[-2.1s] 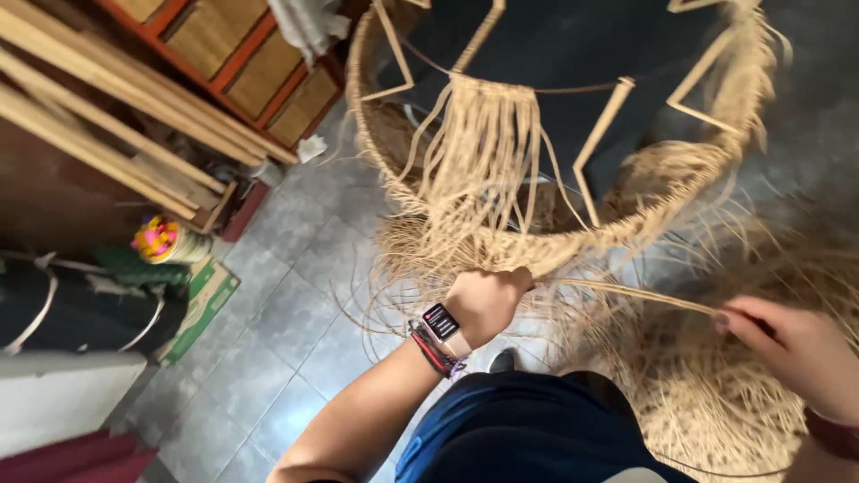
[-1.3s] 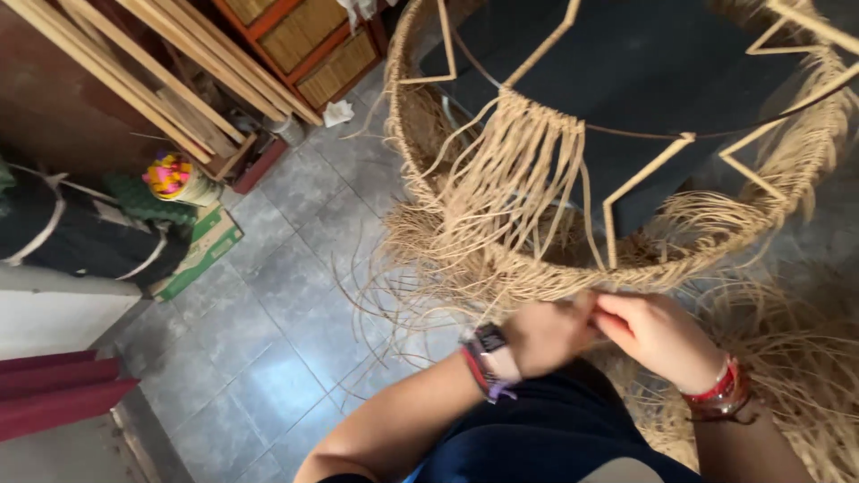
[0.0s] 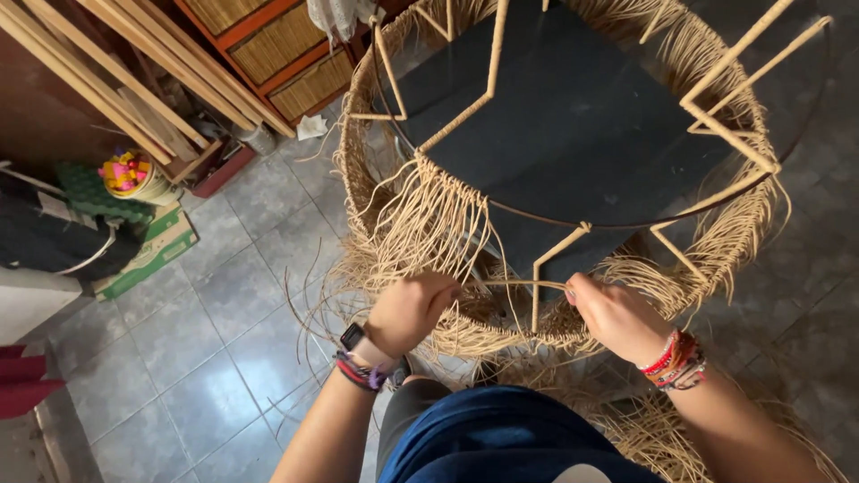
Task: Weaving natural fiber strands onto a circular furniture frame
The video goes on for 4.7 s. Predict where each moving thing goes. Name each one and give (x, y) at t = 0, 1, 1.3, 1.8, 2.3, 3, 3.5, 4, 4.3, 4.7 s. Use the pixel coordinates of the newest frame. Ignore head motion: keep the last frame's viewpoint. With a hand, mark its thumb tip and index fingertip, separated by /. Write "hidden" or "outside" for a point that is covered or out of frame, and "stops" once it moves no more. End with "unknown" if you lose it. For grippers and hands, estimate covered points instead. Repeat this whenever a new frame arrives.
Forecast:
tan fiber strand: (514, 282) (532, 235) (542, 236) (536, 230) (525, 237) (519, 244) (508, 238) (504, 234) stops
left hand: (458, 293)/(461, 286) (526, 285)/(525, 290) (536, 240)/(537, 236) (539, 274)/(535, 261) (518, 284)/(525, 270) (523, 318)/(518, 324) (511, 298)/(513, 323) (508, 313)/(497, 325) (494, 334)/(487, 335) (506, 314)/(497, 331)
right hand: (583, 301)/(571, 299) (541, 270)/(523, 254) (544, 266)/(542, 261) (550, 254)/(540, 250) (528, 260)/(526, 260) (523, 255)/(517, 256) (512, 251)/(506, 252) (508, 252)/(504, 252) (506, 252)/(501, 252) (501, 250)/(497, 252)

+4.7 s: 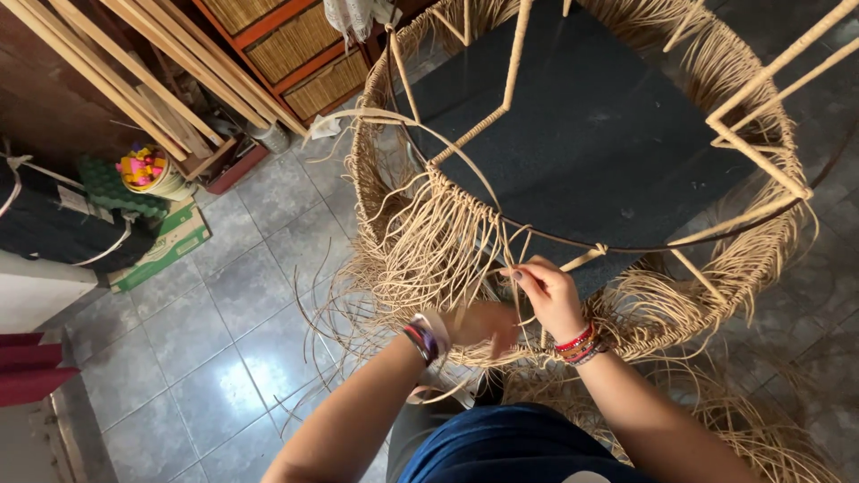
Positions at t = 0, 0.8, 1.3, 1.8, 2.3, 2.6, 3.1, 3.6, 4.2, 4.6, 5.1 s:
tan fiber strand: (511, 252) (507, 247) (510, 248) (525, 239) (524, 220) (524, 222) (517, 256) (494, 257) (491, 269) hidden hidden
left hand: (514, 337)/(504, 353) (506, 297)/(512, 307) (485, 322)/(489, 316) (523, 244)/(513, 243) (512, 180)/(511, 185) (505, 171)/(508, 179) (503, 303)/(516, 310) (487, 321)/(499, 297) (433, 363)/(439, 350) outside outside
right hand: (512, 273)/(508, 274) (510, 270)/(504, 270) (511, 272)/(504, 274) (532, 275)/(528, 257) (531, 288)/(520, 279) (534, 299)/(522, 291) (510, 325)/(508, 329) (509, 227)/(506, 221) (514, 310)/(529, 279) outside outside

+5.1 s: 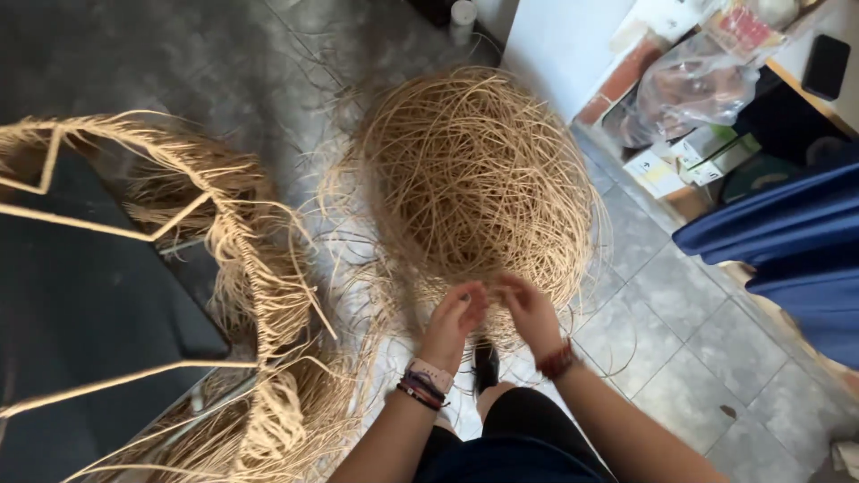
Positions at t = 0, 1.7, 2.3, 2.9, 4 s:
tan fiber strand: hidden (644, 278) (665, 287) (695, 266) (702, 264)
left hand: (467, 301)/(479, 288) (584, 197)/(598, 195) (550, 215)/(571, 215) (627, 248)/(650, 241) (715, 274)/(733, 268)
right hand: (502, 296)/(498, 275) (650, 322)/(664, 342) (700, 294)/(690, 322) (724, 295)/(693, 312) (708, 284)/(690, 314)

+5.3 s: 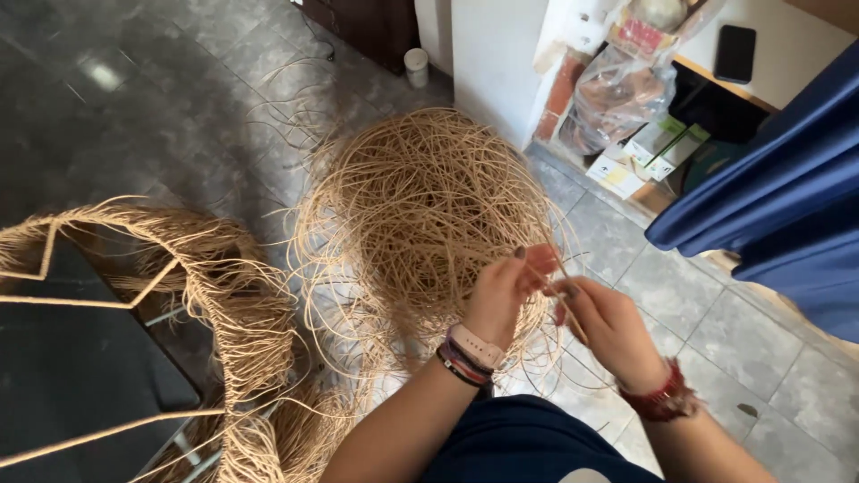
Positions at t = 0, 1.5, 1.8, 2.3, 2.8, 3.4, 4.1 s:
tan fiber strand: (557, 275) (513, 288) (528, 277) (540, 267) (535, 248) (547, 263) (503, 271)
left hand: (523, 256)/(539, 259) (440, 241)/(452, 248) (478, 245)/(494, 244) (522, 253)/(530, 256) (505, 233)/(514, 235) (438, 216)/(454, 214) (480, 256)/(498, 249)
right hand: (572, 292)/(550, 295) (547, 296)/(542, 305) (537, 282)/(532, 290) (551, 275)/(542, 296) (559, 270)/(543, 279) (574, 287)/(556, 302) (522, 289)/(509, 304)

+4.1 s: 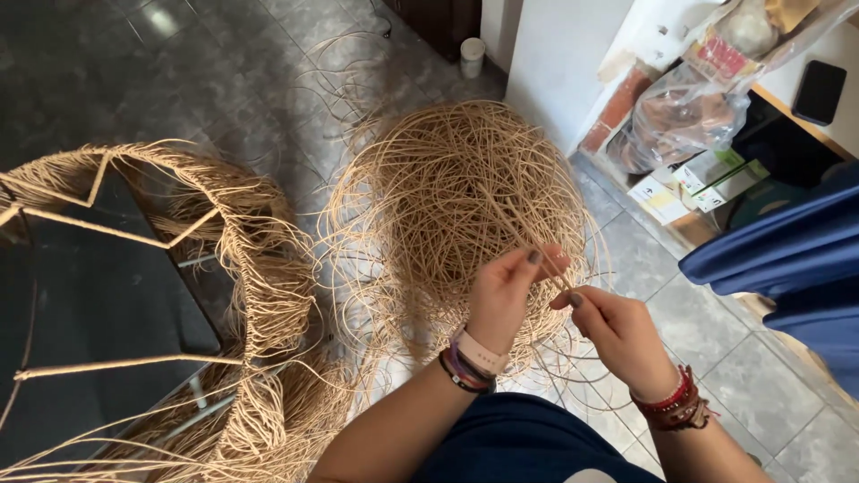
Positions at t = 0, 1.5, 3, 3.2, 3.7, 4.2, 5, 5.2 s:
tan fiber strand: (558, 275) (333, 400) outside outside (130, 461) (154, 452) outside (4, 435)
left hand: (541, 255)/(560, 251) (345, 428)/(293, 382) outside outside outside outside outside (81, 428)/(15, 425)
right hand: (574, 297)/(555, 309) (348, 392)/(348, 389) outside (67, 463)/(98, 453) (150, 395)/(151, 403) (178, 385)/(184, 397) outside (6, 412)/(14, 406)

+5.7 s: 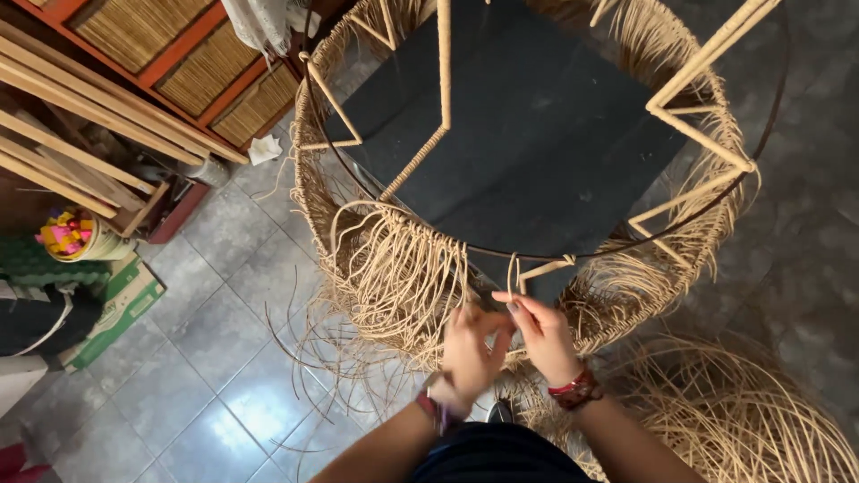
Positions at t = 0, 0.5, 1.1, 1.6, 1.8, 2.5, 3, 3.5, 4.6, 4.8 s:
tan fiber strand: (514, 272) (527, 286) (499, 277) (494, 276) (490, 277) (481, 276) (477, 272) stops
left hand: (509, 324)/(511, 326) (524, 253)/(515, 241) (482, 317)/(494, 334) (494, 364)/(492, 376) (477, 357)/(498, 377) (481, 356)/(482, 363) (467, 398)/(475, 401) (495, 361)/(497, 372) (465, 306)/(480, 317) (458, 349)/(445, 340)
right hand: (515, 309)/(499, 294) (531, 286)/(530, 278) (505, 291)/(505, 291) (500, 291)/(499, 294) (497, 290)/(492, 291) (484, 296)/(479, 289) (481, 292)/(474, 287) (476, 293)/(472, 286) (472, 294)/(468, 291) (471, 294)/(465, 293)

